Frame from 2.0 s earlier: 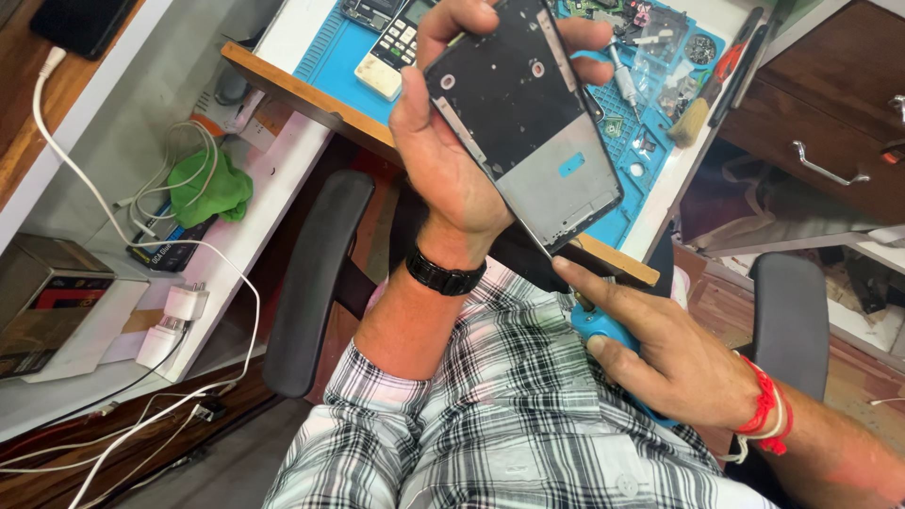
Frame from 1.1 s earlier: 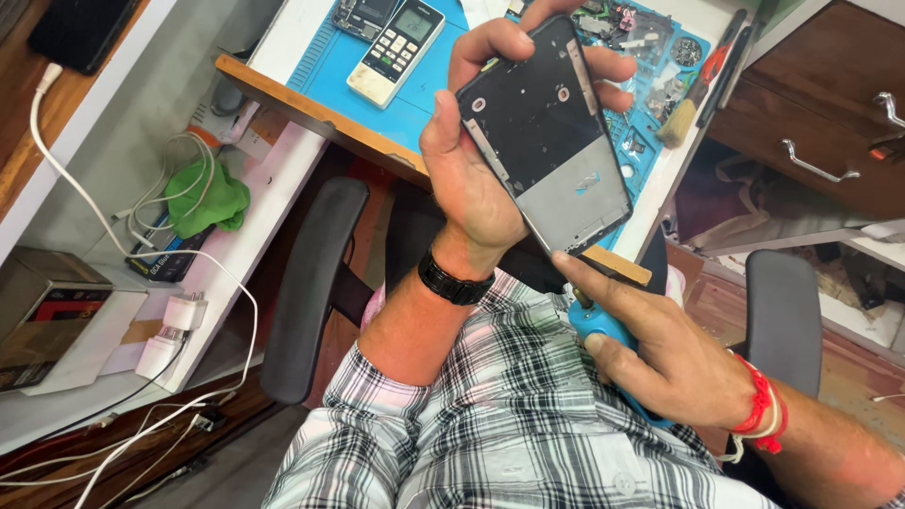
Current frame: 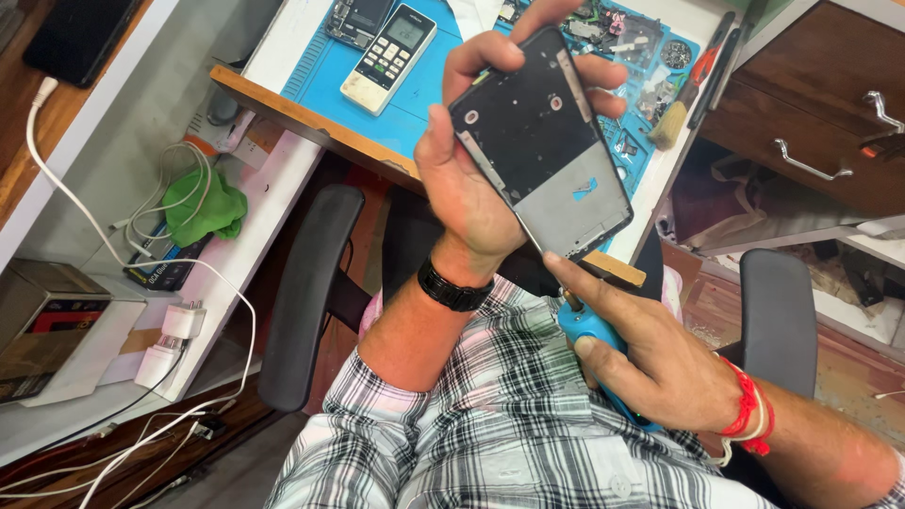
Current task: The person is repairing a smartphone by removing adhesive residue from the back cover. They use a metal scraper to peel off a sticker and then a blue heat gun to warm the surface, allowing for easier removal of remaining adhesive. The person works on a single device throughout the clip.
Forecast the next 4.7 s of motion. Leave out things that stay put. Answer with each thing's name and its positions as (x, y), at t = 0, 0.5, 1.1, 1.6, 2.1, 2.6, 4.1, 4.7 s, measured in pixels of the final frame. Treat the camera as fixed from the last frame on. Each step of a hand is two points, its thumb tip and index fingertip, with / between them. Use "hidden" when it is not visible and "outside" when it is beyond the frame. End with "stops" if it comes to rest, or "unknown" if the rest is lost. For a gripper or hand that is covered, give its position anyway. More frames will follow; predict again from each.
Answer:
black and silver phone frame: (542, 146) (517, 139) (542, 151) (551, 156) (565, 164) (564, 165) (581, 175) (587, 179)
left hand: (424, 108)/(516, 93) (394, 111)/(480, 89) (431, 126)/(525, 98) (442, 127)/(539, 101) (462, 130)/(552, 109) (453, 122)/(546, 107) (476, 125)/(571, 119) (489, 141)/(579, 123)

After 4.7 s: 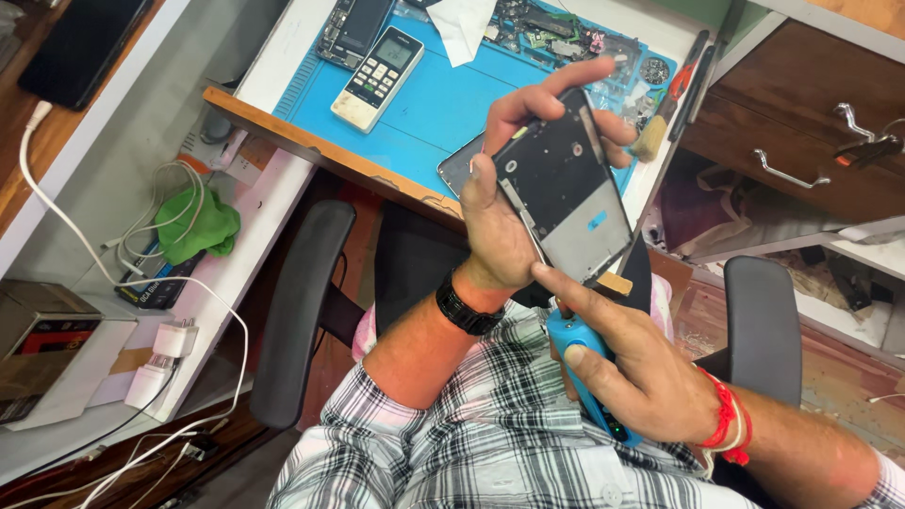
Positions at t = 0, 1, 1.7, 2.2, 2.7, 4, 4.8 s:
black and silver phone frame: (564, 191) (576, 203) (587, 211) (591, 212) (598, 219) (598, 221) (595, 227)
blue electric tool with metal rod: (584, 358) (590, 359) (595, 364) (592, 365) (589, 351) (607, 337) (615, 325)
left hand: (470, 157)/(556, 139) (490, 179)/(571, 161) (504, 185)/(589, 160) (510, 185)/(590, 157) (515, 179)/(593, 168) (513, 172)/(592, 172) (511, 167)/(595, 173)
right hand: (571, 347)/(542, 267) (578, 350)/(545, 265) (584, 353)/(551, 268) (583, 352)/(554, 270) (579, 340)/(573, 249) (598, 326)/(584, 232) (600, 318)/(587, 224)

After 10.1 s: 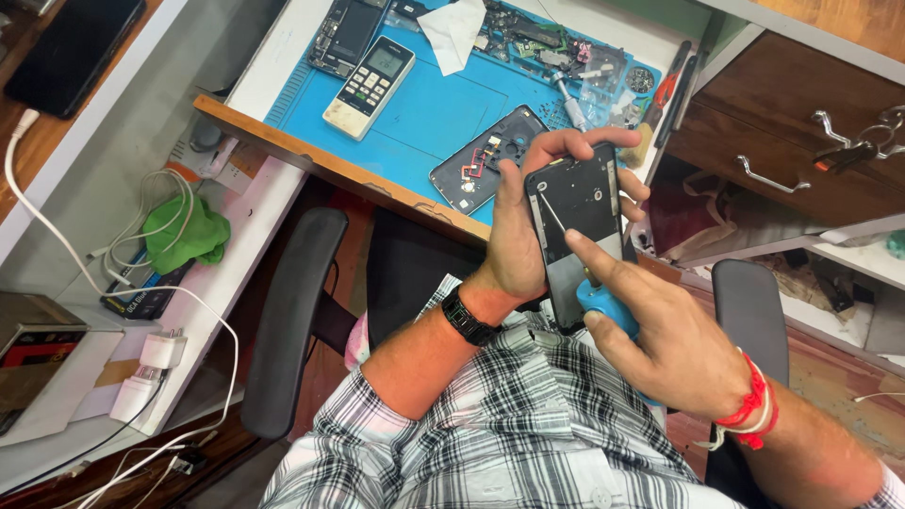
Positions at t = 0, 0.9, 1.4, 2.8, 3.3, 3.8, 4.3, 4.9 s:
black and silver phone frame: (577, 232) (582, 233) (588, 237) (472, 252) (568, 223) (606, 197) (618, 202) (612, 214)
blue electric tool with metal rod: (614, 325) (611, 323) (614, 324) (662, 292) (634, 295) (654, 281) (666, 284) (669, 291)
left hand: (495, 159)/(582, 169) (501, 157)/(589, 167) (511, 162)/(599, 173) (469, 203)/(482, 238) (500, 122)/(566, 125) (536, 184)/(579, 181) (548, 244)/(557, 210) (550, 237)/(546, 239)
right hand: (594, 322)/(575, 229) (592, 322)/(574, 229) (593, 321)/(578, 225) (643, 283)/(653, 201) (608, 283)/(651, 195) (618, 272)/(688, 196) (627, 278)/(700, 202) (626, 292)/(683, 202)

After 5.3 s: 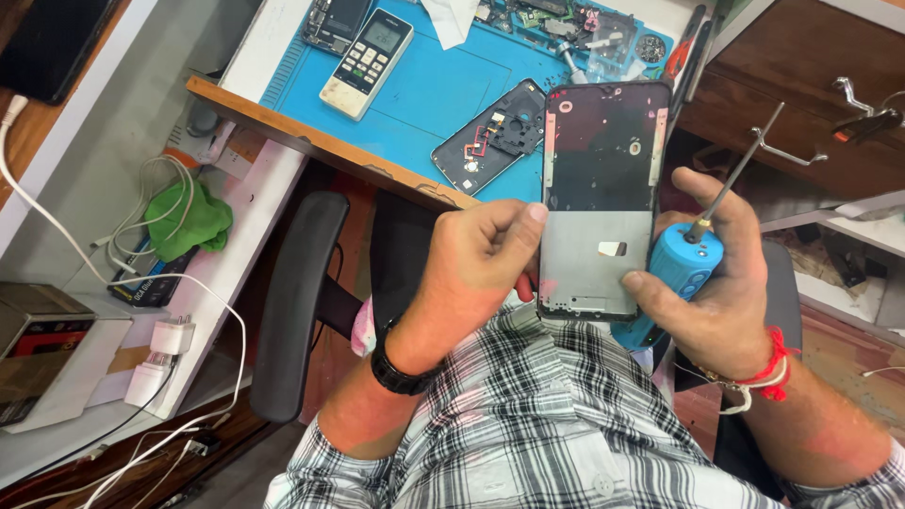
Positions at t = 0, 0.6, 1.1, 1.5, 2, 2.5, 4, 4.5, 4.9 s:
black and silver phone frame: (602, 201) (574, 205) (473, 219) (467, 214) (521, 177) stops
blue electric tool with metal rod: (674, 276) (654, 268) (695, 109) hidden hidden hidden hidden hidden hidden
small metal scraper blade: hidden hidden hidden hidden hidden (531, 164) (507, 184) (503, 185) (501, 214)
left hand: (541, 208)/(544, 253) (506, 195)/(546, 148) (396, 158)/(462, 128) (393, 152)/(460, 119) (467, 104)/(528, 78) (481, 104)/(538, 84) (484, 107)/(549, 88) (482, 107)/(541, 92) (478, 105)/(536, 94)
right hand: (629, 277)/(687, 179) (611, 274)/(642, 182) (697, 107)/(706, 42) outside (727, 27)/(731, 13) (532, 182)/(535, 162) (522, 202)/(513, 186) (518, 208)/(510, 190) (517, 224)/(507, 206)

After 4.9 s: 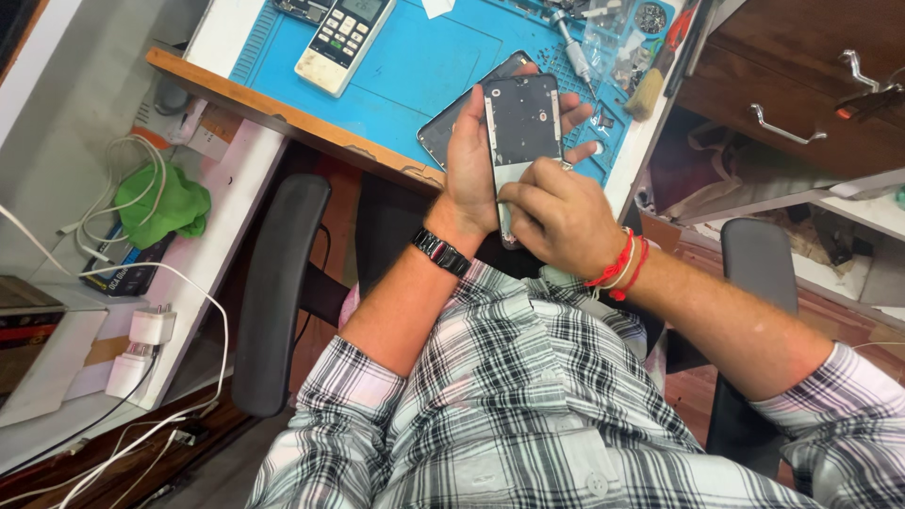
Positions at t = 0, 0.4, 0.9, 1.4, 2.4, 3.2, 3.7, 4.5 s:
small metal scraper blade: (499, 198) (499, 168) (501, 168) (501, 170) (503, 175) (497, 173) (497, 181) (495, 164)
right hand: (516, 207)/(506, 189) (516, 183)/(506, 166) (516, 184)/(507, 167) (517, 185)/(506, 171) (514, 184)/(509, 170) (510, 185)/(505, 170) (510, 186)/(506, 175) (507, 175)/(502, 161)

